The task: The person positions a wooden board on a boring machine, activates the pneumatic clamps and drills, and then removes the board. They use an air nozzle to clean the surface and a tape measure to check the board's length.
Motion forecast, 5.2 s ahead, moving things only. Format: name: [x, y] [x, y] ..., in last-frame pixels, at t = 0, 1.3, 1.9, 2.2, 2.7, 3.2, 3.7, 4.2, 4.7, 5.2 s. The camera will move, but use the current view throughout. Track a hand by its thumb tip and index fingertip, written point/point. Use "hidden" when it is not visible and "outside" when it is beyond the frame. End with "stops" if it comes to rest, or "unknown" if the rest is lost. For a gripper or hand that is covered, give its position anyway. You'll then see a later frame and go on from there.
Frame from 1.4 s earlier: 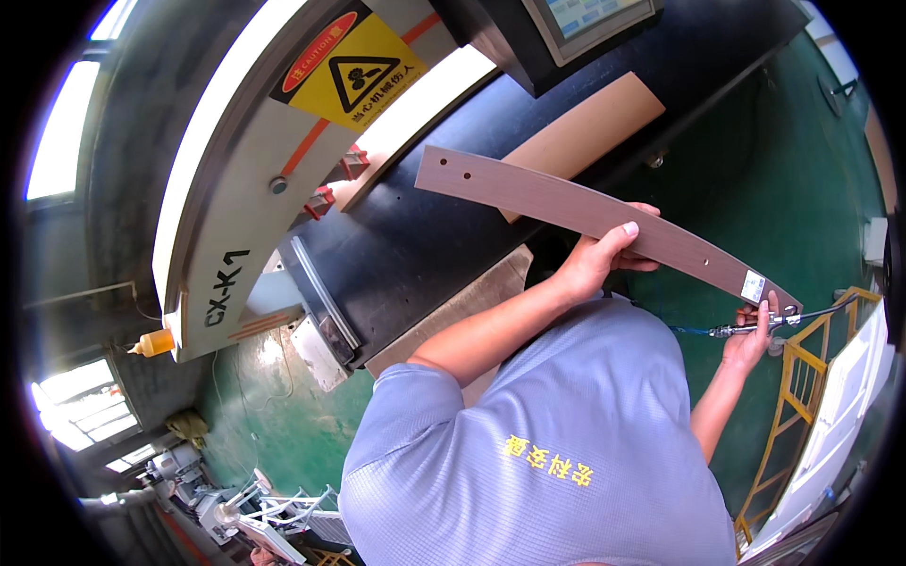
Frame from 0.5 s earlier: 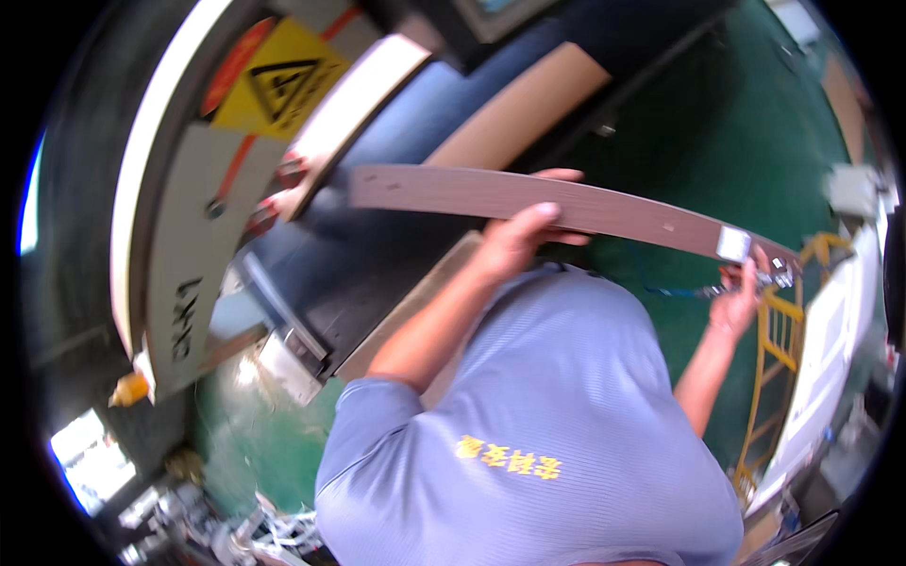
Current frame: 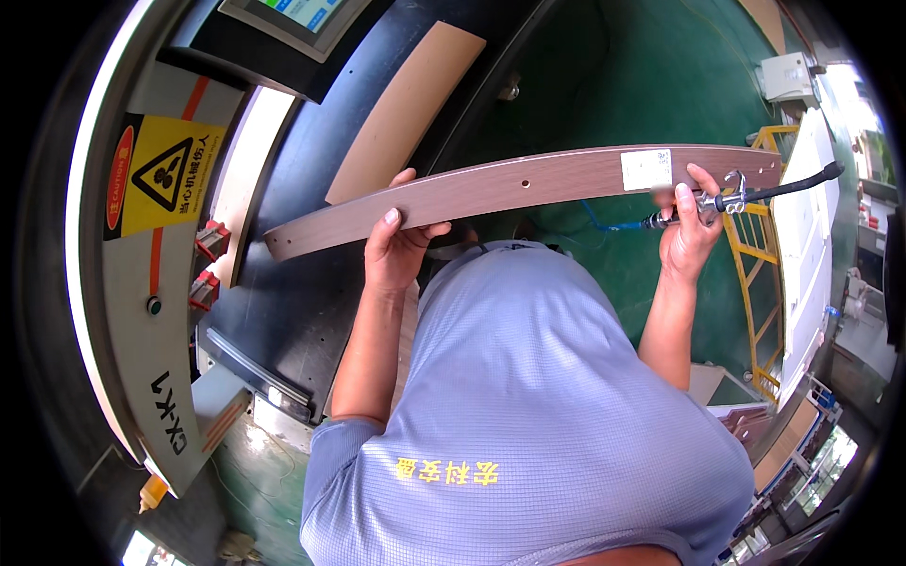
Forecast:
long brown wooden board: [517, 184] [375, 144] [408, 113] [512, 66] [625, 62] [725, 42] [751, 42] [767, 35] [777, 17] [788, 29]
air blow gun with blue hose: [719, 204] [591, 103] [708, 132] [809, 179] [810, 179] [806, 198] [798, 221] [817, 197] stops
left hand: [391, 210]/[411, 171] [368, 202]/[361, 193] [419, 159]/[396, 150] [515, 110]/[497, 96] [616, 72]/[608, 64] [712, 35]/[713, 27] [750, 43]/[742, 34] [764, 35]/[759, 29] [778, 26]/[776, 21] [791, 32]/[789, 30]
right hand: [679, 187]/[689, 166] [555, 120]/[554, 129] [669, 130]/[667, 131] [781, 169]/[776, 168] [791, 185]/[789, 183] [790, 204]/[792, 211] [780, 219]/[783, 232] [815, 151]/[822, 157] [812, 87]/[815, 89] [806, 90]/[808, 90]

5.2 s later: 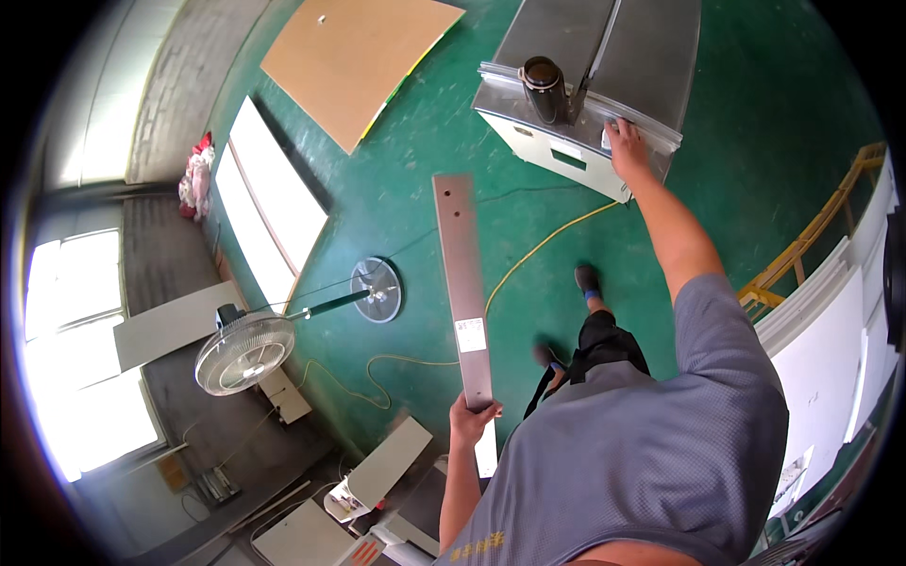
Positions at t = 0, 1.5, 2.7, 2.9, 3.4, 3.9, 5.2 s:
long brown wooden board: [473, 354] [523, 318] [552, 349] [551, 350] [436, 334] [416, 345] [451, 370]
blue and silver tape measure: [610, 136] [579, 396] [758, 547] [759, 546] [774, 530] [706, 495] [658, 492]
left hand: [497, 402]/[488, 395] [510, 387]/[508, 361] [527, 404]/[524, 384] [525, 406]/[521, 379] [362, 322]/[362, 310] [271, 279]/[294, 265] [359, 299]/[381, 302]
right hand: [620, 148]/[609, 123] [575, 389]/[585, 377] [781, 508]/[787, 505] [782, 507]/[788, 505] [790, 490]/[798, 486] [705, 456]/[717, 451] [657, 462]/[668, 459]

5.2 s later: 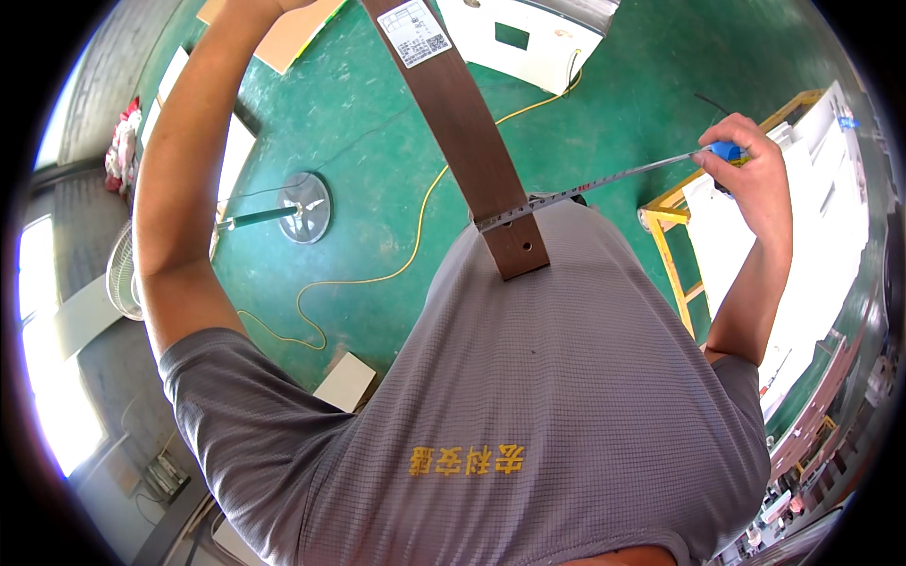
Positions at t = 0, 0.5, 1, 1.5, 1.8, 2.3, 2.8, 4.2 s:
long brown wooden board: [432, 71] [432, 1] [551, 132] [646, 291] [670, 362] [699, 422] [690, 474] [688, 512]
blue and silver tape measure: [725, 157] [741, 182] [644, 292] [694, 391] [688, 436] [689, 489] [669, 522] [640, 540]
left hand: outside outside [499, 133]/[515, 106] [571, 238]/[594, 220] [620, 309]/[640, 291] [670, 371]/[687, 359] [681, 429]/[690, 429] [686, 511]/[694, 503]
right hand: [699, 157]/[708, 147] [768, 152]/[727, 138] [668, 251]/[665, 235] [722, 384]/[742, 389] [707, 430]/[716, 442] [698, 481]/[700, 498] [675, 525]/[669, 535] [639, 544]/[640, 539]

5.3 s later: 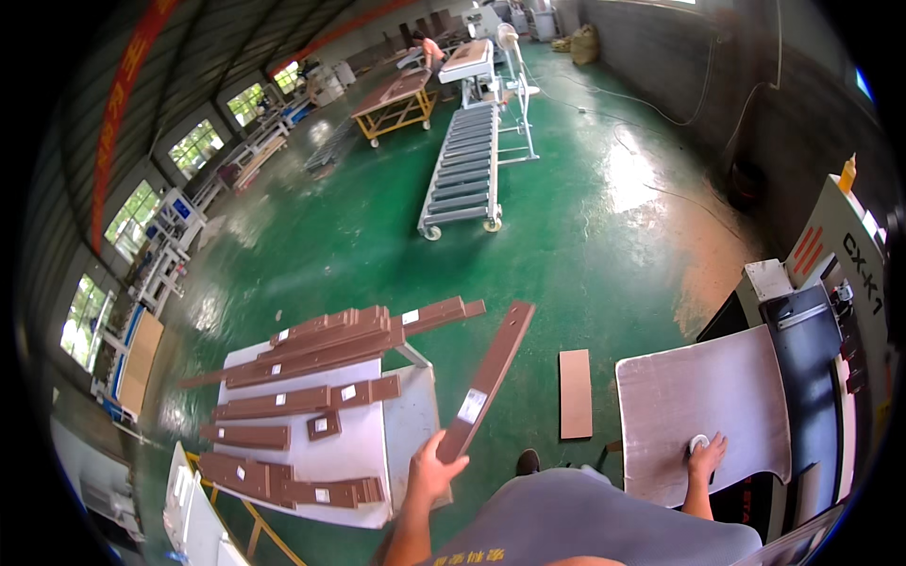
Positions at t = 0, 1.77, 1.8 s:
long brown wooden board: [467, 417] [408, 177] [402, 179]
left hand: [468, 458]/[449, 433] [405, 189]/[400, 185] [400, 192]/[393, 189]
right hand: [697, 449]/[718, 433] [438, 149]/[437, 144] [430, 151]/[429, 146]

